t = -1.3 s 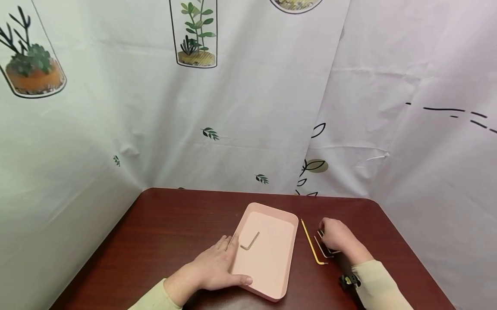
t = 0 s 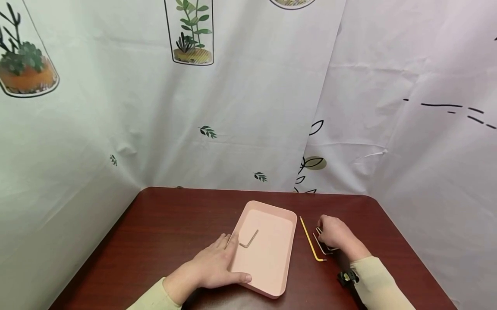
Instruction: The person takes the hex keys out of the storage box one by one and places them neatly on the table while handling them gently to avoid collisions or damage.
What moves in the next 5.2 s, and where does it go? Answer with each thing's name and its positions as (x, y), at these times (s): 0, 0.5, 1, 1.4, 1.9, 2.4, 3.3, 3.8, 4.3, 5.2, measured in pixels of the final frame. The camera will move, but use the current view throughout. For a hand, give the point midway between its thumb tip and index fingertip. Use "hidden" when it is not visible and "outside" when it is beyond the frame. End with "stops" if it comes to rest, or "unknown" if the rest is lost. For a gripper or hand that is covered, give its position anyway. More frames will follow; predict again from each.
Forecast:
right hand: (321, 235) (324, 224) (333, 215) (330, 211) (325, 211) (316, 212) (300, 219) (297, 221) (290, 223) (281, 226)

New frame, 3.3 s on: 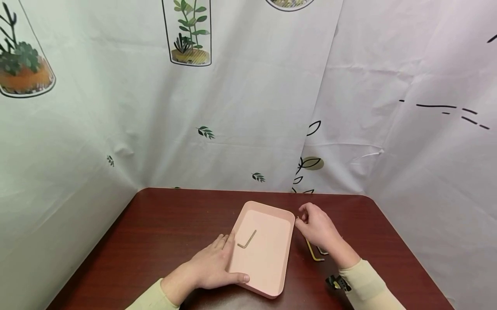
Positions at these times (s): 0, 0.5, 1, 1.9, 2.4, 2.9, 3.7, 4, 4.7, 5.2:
right hand: (297, 219) (295, 221) (288, 223) (279, 226) (275, 228) (272, 228) (266, 233) (263, 235) (255, 239) (252, 239)

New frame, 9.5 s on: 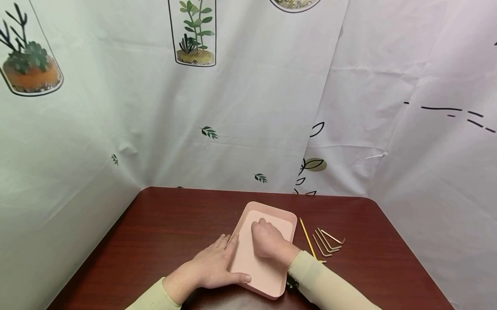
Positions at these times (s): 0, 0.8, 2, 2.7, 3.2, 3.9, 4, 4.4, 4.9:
small silver hex key: hidden hidden (258, 237) (265, 229) (270, 226) (272, 226) stops
right hand: (255, 241) (254, 240) (257, 244) (262, 237) (266, 234) (269, 234) (269, 233) (270, 231) (273, 230)

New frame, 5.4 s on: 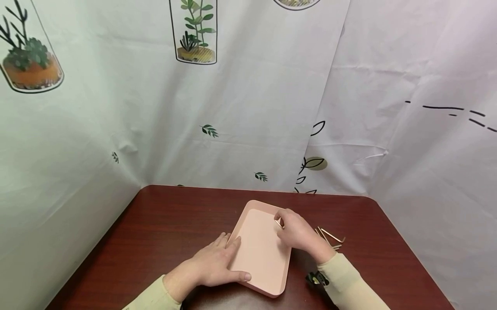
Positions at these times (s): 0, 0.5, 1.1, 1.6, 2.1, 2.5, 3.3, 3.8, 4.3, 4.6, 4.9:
small silver hex key: (279, 223) (286, 223) (290, 221) (293, 221) (295, 220) (297, 221) (303, 222) (307, 222) (309, 221) (313, 220) (318, 219)
right hand: (275, 228) (282, 227) (288, 226) (289, 224) (291, 224) (294, 224) (301, 227) (305, 226) (307, 226) (310, 224) (315, 222)

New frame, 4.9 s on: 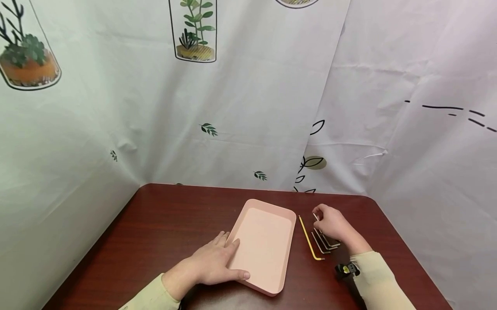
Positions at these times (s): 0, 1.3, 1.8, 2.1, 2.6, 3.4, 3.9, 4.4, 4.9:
small silver hex key: (317, 218) (330, 216) (332, 216) (333, 215) (332, 218) (329, 222) stops
right hand: (314, 221) (328, 219) (330, 220) (331, 219) (331, 221) (330, 225) stops

